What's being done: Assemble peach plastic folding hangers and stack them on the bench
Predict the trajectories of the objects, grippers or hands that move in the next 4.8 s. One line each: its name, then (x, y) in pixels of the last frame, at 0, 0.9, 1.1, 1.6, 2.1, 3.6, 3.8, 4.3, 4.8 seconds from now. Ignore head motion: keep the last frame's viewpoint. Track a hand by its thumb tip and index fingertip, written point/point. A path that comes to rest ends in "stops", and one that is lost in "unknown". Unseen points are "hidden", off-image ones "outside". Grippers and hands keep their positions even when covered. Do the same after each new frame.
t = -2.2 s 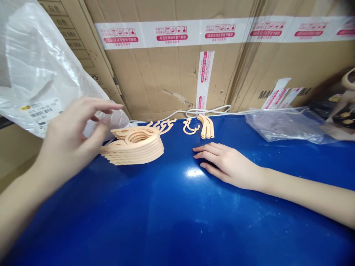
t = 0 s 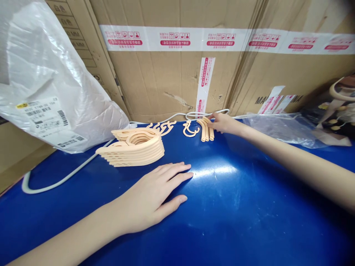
pair of curved peach hanger arms: (209, 128) (208, 131) (207, 130) (208, 131) (208, 131) (199, 188) (195, 192) (198, 191) (199, 195)
bunch of small peach hanger hooks: (163, 128) (163, 128) (163, 128) (165, 127) (178, 129) (174, 129) stops
left hand: (185, 198)/(197, 177) (185, 196)/(196, 176) (184, 175)/(197, 161) (157, 131)/(146, 128) (174, 133)/(169, 132) (189, 194)/(194, 180) (185, 196)/(184, 193) (182, 197)/(174, 198) (182, 201)/(174, 203)
right hand: (206, 124)/(208, 121) (205, 127)/(203, 121) (205, 127)/(205, 120) (206, 127)/(205, 120) (204, 128)/(204, 121) (211, 191)/(204, 191) (204, 197)/(199, 198) (203, 168)/(199, 162) (189, 137)/(191, 135)

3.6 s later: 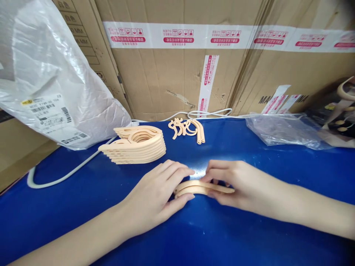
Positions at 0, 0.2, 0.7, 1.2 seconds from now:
left hand: (190, 192)/(196, 178) (186, 194)/(186, 192) (183, 195)/(175, 196) (183, 200)/(175, 201)
right hand: (213, 190)/(206, 190) (205, 196)/(201, 197) (204, 167)/(201, 161) (191, 135)/(193, 134)

